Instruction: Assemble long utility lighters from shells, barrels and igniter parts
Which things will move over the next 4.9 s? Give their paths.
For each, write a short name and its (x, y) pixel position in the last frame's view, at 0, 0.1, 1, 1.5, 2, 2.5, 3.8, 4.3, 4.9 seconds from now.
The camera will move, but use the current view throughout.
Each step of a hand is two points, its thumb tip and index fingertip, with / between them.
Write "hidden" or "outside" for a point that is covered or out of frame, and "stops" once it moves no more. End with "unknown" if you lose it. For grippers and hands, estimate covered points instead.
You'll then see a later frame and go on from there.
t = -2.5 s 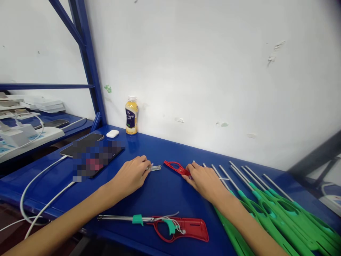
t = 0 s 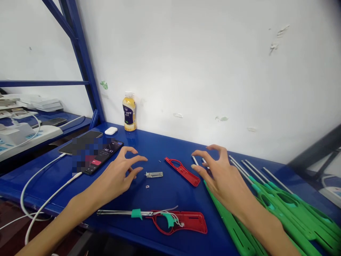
small purple-handled screwdriver: (206, 165) (205, 165) (226, 181) (226, 181) (227, 180) (191, 157) (174, 177) stops
left hand: (142, 167)/(146, 162) (142, 167)/(146, 162) (148, 174)/(151, 175) (147, 184)/(148, 187) (148, 178)/(148, 183) (140, 165)/(142, 166) (140, 169)/(142, 174) (143, 167)/(144, 172) (141, 166)/(143, 170)
right hand: (196, 161)/(194, 155) (195, 162)/(192, 157) (186, 177)/(190, 171) (187, 178)/(190, 171) (187, 170)/(191, 170) (183, 154)/(178, 157) (195, 159)/(193, 152) unknown

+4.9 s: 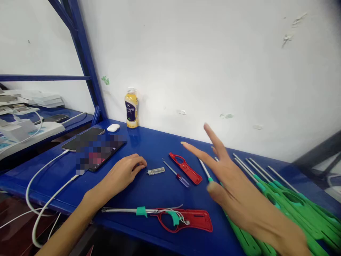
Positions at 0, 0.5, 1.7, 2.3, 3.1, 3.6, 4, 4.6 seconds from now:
clear lighter gas tank: (156, 171) (156, 171) (175, 163) (189, 184) (183, 190) (177, 192) (175, 195) (209, 180)
tiny white valve part: hidden hidden (153, 161) (176, 178) (176, 183) (171, 186) hidden hidden
left hand: (145, 164)/(147, 168) (144, 162)/(146, 167) (152, 162)/(156, 163) (171, 176)/(177, 182) (166, 177)/(159, 197) (157, 184)/(162, 202) (155, 183)/(159, 202) (175, 203)/(178, 208)
right hand: (196, 180)/(187, 145) (161, 171)/(161, 159) (179, 165)/(175, 164) (194, 192)/(185, 180) (187, 201)/(177, 182) (183, 204)/(174, 183) (179, 205)/(168, 187) (209, 184)/(207, 184)

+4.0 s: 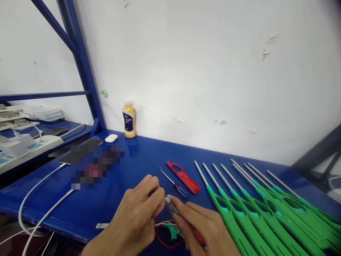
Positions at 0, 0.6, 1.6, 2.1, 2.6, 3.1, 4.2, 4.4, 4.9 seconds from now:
red lighter body with metal barrel: (170, 230) (170, 230) (177, 229) (179, 230) (179, 231) stops
clear lighter gas tank: (172, 206) (206, 189) (191, 220) (194, 220) (194, 220) (194, 221) (191, 224) stops
left hand: (151, 194)/(154, 214) (172, 215)/(176, 220) (171, 215)/(180, 221) (174, 217)/(183, 222) (174, 216)/(185, 218) (175, 219)/(184, 227) (177, 222)/(186, 227) (176, 223)/(185, 227) (177, 220)/(185, 226)
right hand: (175, 216)/(164, 197) (205, 192)/(204, 193) (194, 224)/(187, 212) (197, 224)/(188, 215) (198, 225)/(188, 216) (198, 226)/(187, 220) (199, 230)/(188, 222) stops

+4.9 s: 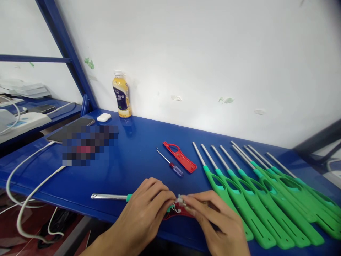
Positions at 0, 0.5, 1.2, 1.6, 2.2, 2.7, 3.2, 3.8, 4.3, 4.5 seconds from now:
red lighter body with metal barrel: (172, 209) (172, 210) (171, 210) (168, 207) (168, 205) (170, 205) (171, 206) (170, 204) (172, 196) (172, 198)
left hand: (170, 198)/(177, 203) (169, 200)/(177, 206) (168, 198)/(177, 205) (160, 202)/(170, 190) (158, 211)/(165, 199) (158, 210)/(172, 200) (164, 215)/(173, 201) (163, 212)/(179, 202) (161, 203)/(174, 194) (163, 205)/(171, 197)
right hand: (193, 206)/(181, 198) (192, 210)/(180, 202) (191, 208)/(180, 202) (194, 204)/(183, 195) (191, 208)/(182, 199) (196, 203)/(183, 196) (197, 204)/(181, 198) (195, 206)/(179, 198) (183, 170)/(178, 168) (171, 166)/(174, 165)

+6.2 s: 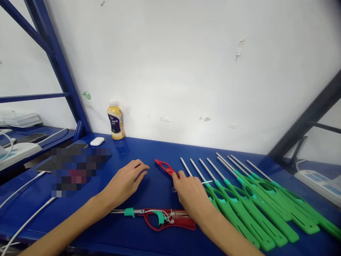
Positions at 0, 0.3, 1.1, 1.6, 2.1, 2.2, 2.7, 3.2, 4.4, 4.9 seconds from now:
red lighter body with metal barrel: (159, 217) (159, 217) (158, 219) (160, 219) (160, 219) (160, 220) (153, 214) (152, 211) hidden (158, 207)
red lighter shell half: (170, 171) (171, 183) (168, 218) (170, 219) (169, 219) (169, 219) (163, 214) (163, 212) hidden (168, 208)
small purple-handled screwdriver: (194, 184) (194, 197) (202, 234) (203, 235) (203, 240) (203, 240) (189, 226) (187, 216) hidden hidden
left hand: (146, 171)/(150, 170) (140, 179)/(155, 168) (138, 214)/(152, 205) (132, 212)/(152, 206) (128, 214)/(150, 206) (132, 212)/(152, 205) (144, 170)/(145, 172) (141, 170)/(144, 175) unknown
right hand: (172, 187)/(174, 179) (193, 190)/(176, 181) (183, 224)/(181, 210) (188, 222)/(181, 207) (193, 225)/(179, 208) (194, 225)/(179, 207) (181, 225)/(171, 206) (179, 225)/(173, 208) unknown

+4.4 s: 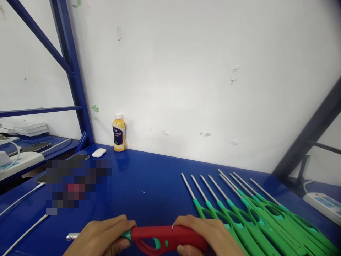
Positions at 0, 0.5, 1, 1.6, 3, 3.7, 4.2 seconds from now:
red lighter body with metal barrel: hidden (158, 229) (153, 243) (150, 229) (149, 226) (157, 230) (158, 231)
red lighter shell half: hidden (169, 230) (165, 243) (162, 231) (159, 231) (172, 235) (173, 235)
small purple-handled screwdriver: hidden hidden hidden (209, 206) (183, 217) (189, 219) (188, 221)
tiny metal screw: (143, 191) (143, 191) (143, 191) hidden hidden (176, 222) (177, 223)

